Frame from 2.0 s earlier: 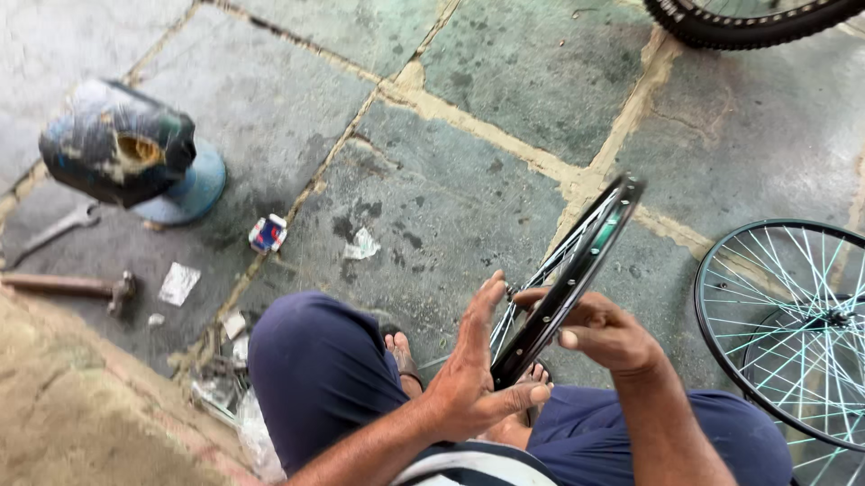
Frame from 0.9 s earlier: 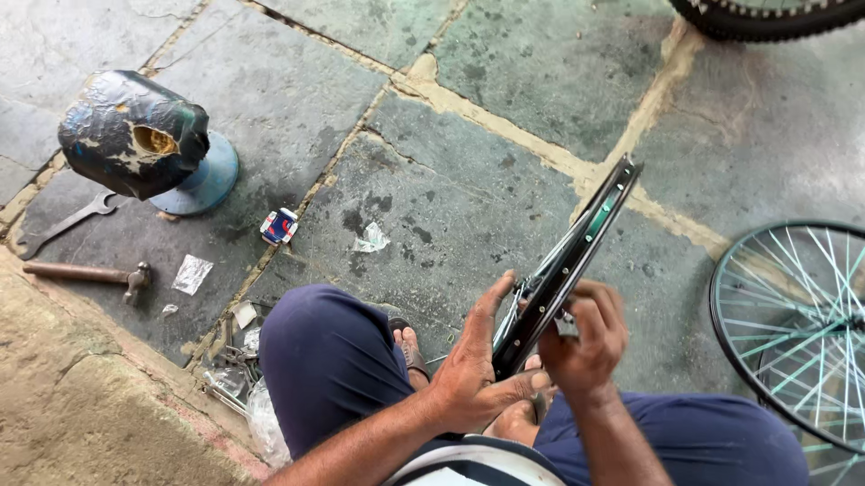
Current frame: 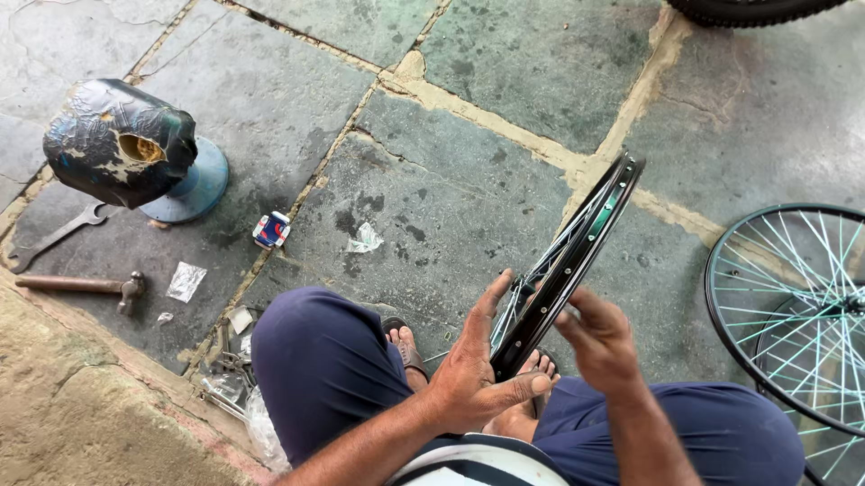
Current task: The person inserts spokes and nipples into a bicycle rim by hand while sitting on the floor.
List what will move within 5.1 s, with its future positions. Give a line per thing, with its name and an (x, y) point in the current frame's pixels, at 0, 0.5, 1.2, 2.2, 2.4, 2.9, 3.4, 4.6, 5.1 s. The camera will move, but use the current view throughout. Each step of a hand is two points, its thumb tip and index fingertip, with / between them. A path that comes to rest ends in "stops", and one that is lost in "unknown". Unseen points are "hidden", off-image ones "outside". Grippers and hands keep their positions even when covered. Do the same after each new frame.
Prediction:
black spoked bicycle wheel rim: (558, 274) (555, 275) (555, 280) (535, 275) (540, 274) (526, 276) (536, 282) (535, 272) (540, 273)
small silver spoke key: (563, 322) (564, 323) hidden (572, 304) (550, 302) hidden hidden (547, 296) (548, 297)
left hand: (541, 385)/(499, 278) (538, 382)/(498, 279) (527, 377)/(515, 281) (539, 376)/(507, 261) (545, 373)/(509, 259) (538, 367)/(494, 257) (542, 373)/(495, 261) (536, 370)/(491, 260) (545, 369)/(502, 258)
right hand: (558, 314)/(545, 291) (533, 307)/(554, 305) (551, 326)/(545, 304) (554, 301)/(563, 299) (541, 309)/(543, 293) (543, 288)/(530, 273) (548, 308)/(543, 288) (534, 309)/(551, 296) (527, 315)/(543, 297)

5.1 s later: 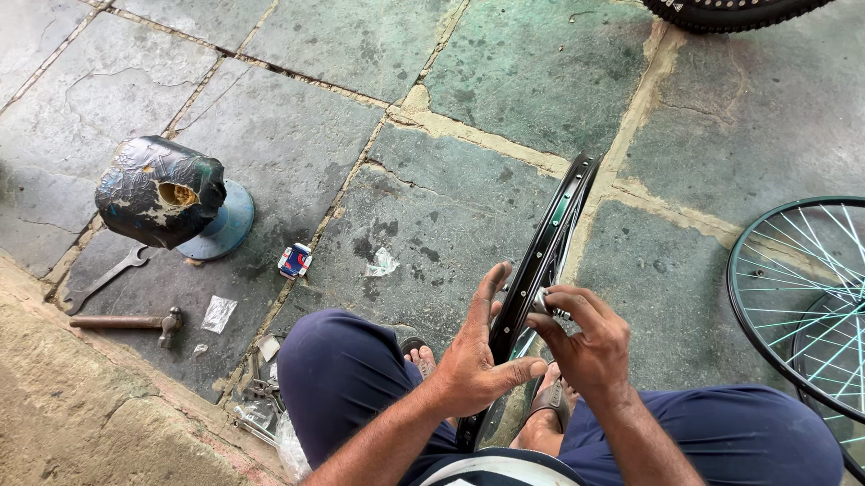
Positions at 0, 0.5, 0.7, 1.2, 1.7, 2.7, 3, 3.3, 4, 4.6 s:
black spoked bicycle wheel rim: (535, 277) (536, 283) (540, 278) (545, 283) (547, 281) (549, 287) (552, 286) (549, 287) (548, 289) (556, 288)
small silver spoke key: (547, 301) (555, 310) (559, 314) (559, 316) (559, 318) hidden hidden hidden hidden hidden
left hand: (542, 367)/(497, 266) (546, 375)/(495, 265) (535, 367)/(501, 270) (531, 290)/(559, 292) (518, 297)/(552, 292) (532, 295)/(565, 315) (502, 276)/(544, 306) (521, 297)/(557, 310) (518, 294)/(553, 307) (506, 274)/(559, 301)
right hand: (527, 319)/(544, 301) (552, 289)/(532, 273) (539, 293)/(553, 292) (545, 329)/(555, 270) (527, 288)/(543, 288) (543, 330)/(533, 278) (514, 299)/(539, 308) (529, 336)/(530, 288) (537, 332)/(537, 297) (521, 301)/(544, 314)

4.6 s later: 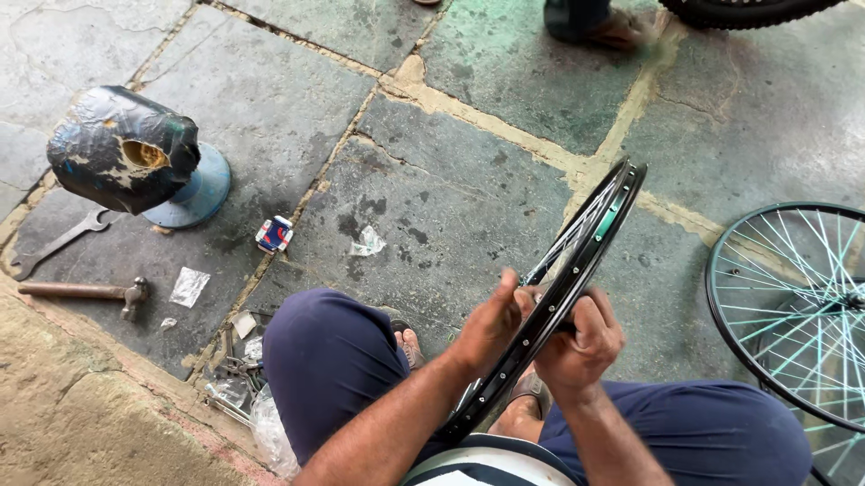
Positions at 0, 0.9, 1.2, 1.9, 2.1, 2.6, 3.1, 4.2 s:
black spoked bicycle wheel rim: (557, 286) (561, 290) (555, 292) (554, 289) (552, 292) (531, 290) (532, 291) (545, 285)
small silver spoke key: hidden (578, 331) (573, 330) (562, 328) (558, 316) (550, 291) hidden hidden
left hand: (505, 269)/(556, 298) (528, 295)/(539, 313) (529, 293)/(562, 302) (484, 267)/(545, 292) (515, 251)/(546, 235) (521, 351)/(517, 263) (537, 369)/(512, 276) (545, 374)/(508, 276)
right hand: (524, 299)/(546, 313) (534, 301)/(564, 321) (548, 332)/(551, 295) (524, 303)/(558, 317) (543, 316)/(555, 305) (561, 299)/(558, 275) (556, 291)/(531, 281) (526, 322)/(512, 285)

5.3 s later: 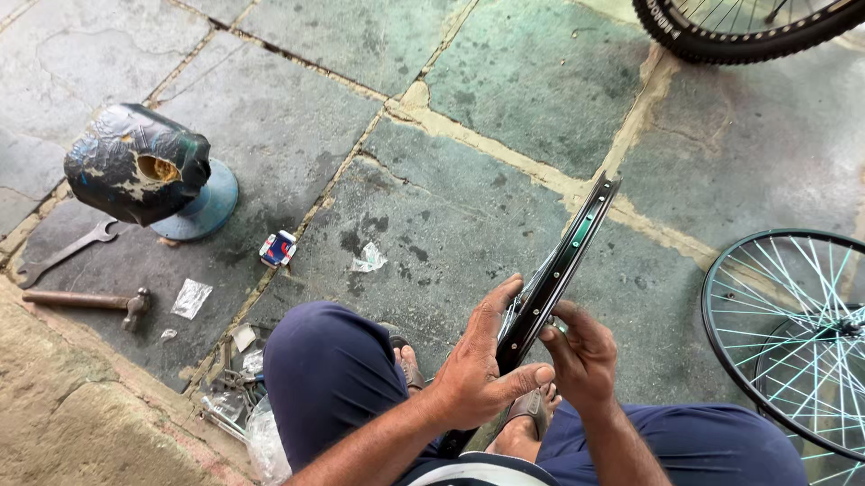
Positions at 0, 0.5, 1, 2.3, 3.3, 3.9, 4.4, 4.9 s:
small silver spoke key: (557, 324) (555, 303) hidden hidden hidden hidden (556, 333) (556, 332)
left hand: (551, 368)/(511, 273) (526, 356)/(519, 267) (540, 382)/(503, 279) (540, 387)/(496, 284) (535, 386)/(523, 290) (545, 384)/(527, 287) (548, 388)/(529, 290) (543, 378)/(521, 281)
right hand: (543, 327)/(541, 305) (559, 321)/(563, 302) (523, 328)/(529, 297) (536, 354)/(516, 309) (529, 332)/(541, 302) (523, 326)/(519, 299) (535, 317)/(553, 303) (538, 335)/(526, 299)

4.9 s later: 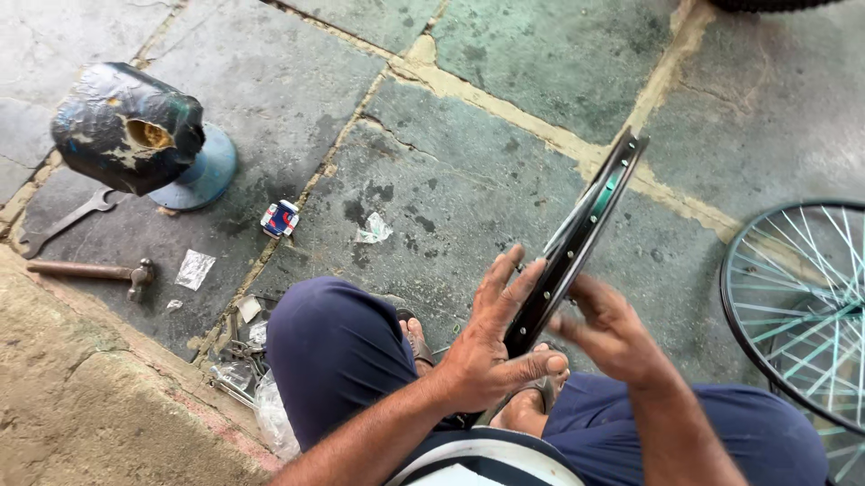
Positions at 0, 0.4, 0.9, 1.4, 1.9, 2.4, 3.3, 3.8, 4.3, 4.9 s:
small silver spoke key: (572, 317) (571, 315) (576, 308) (573, 303) stops
left hand: (559, 367)/(537, 263) (562, 375)/(543, 271) (563, 372)/(541, 273) (560, 370)/(542, 271) (567, 362)/(535, 260) (539, 354)/(538, 247) (542, 351)/(532, 249) (559, 361)/(537, 257) stops
right hand: (553, 321)/(540, 281) (543, 301)/(571, 301) (543, 313)/(554, 283) (566, 312)/(552, 274) (547, 301)/(557, 282) (560, 293)/(542, 268) (548, 275)/(563, 279) (564, 299)/(546, 269) (557, 292)/(560, 272) (558, 289)/(576, 269)

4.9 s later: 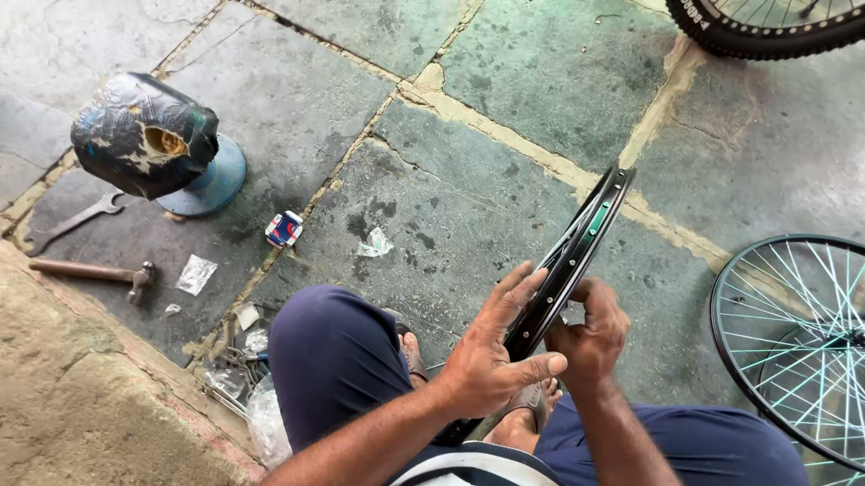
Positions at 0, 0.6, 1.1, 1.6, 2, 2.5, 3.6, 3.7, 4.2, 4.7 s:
black spoked bicycle wheel rim: (557, 286) (550, 291) (560, 291) (566, 295) (562, 296) (563, 298) (540, 295) stops
small silver spoke key: (572, 315) (572, 319) (572, 322) (557, 290) (555, 293) (553, 297) (568, 303) (557, 308) (559, 313) (562, 317)
left hand: (558, 369)/(538, 273) (539, 371)/(540, 270) (534, 313)/(550, 274) (542, 294)/(571, 285) (549, 277)/(573, 286) (542, 302)/(568, 298) (536, 345)/(534, 255) (525, 366)/(525, 277) (518, 375)/(523, 274) (548, 365)/(529, 273)
right hand: (557, 304)/(574, 285) (569, 311)/(572, 294) (546, 299)/(573, 280) (548, 303)/(570, 292) (548, 315)/(563, 272) (552, 325)/(563, 291) (567, 326)/(573, 307) (549, 324)/(560, 304) (553, 300)/(550, 276) (542, 307)/(556, 299)

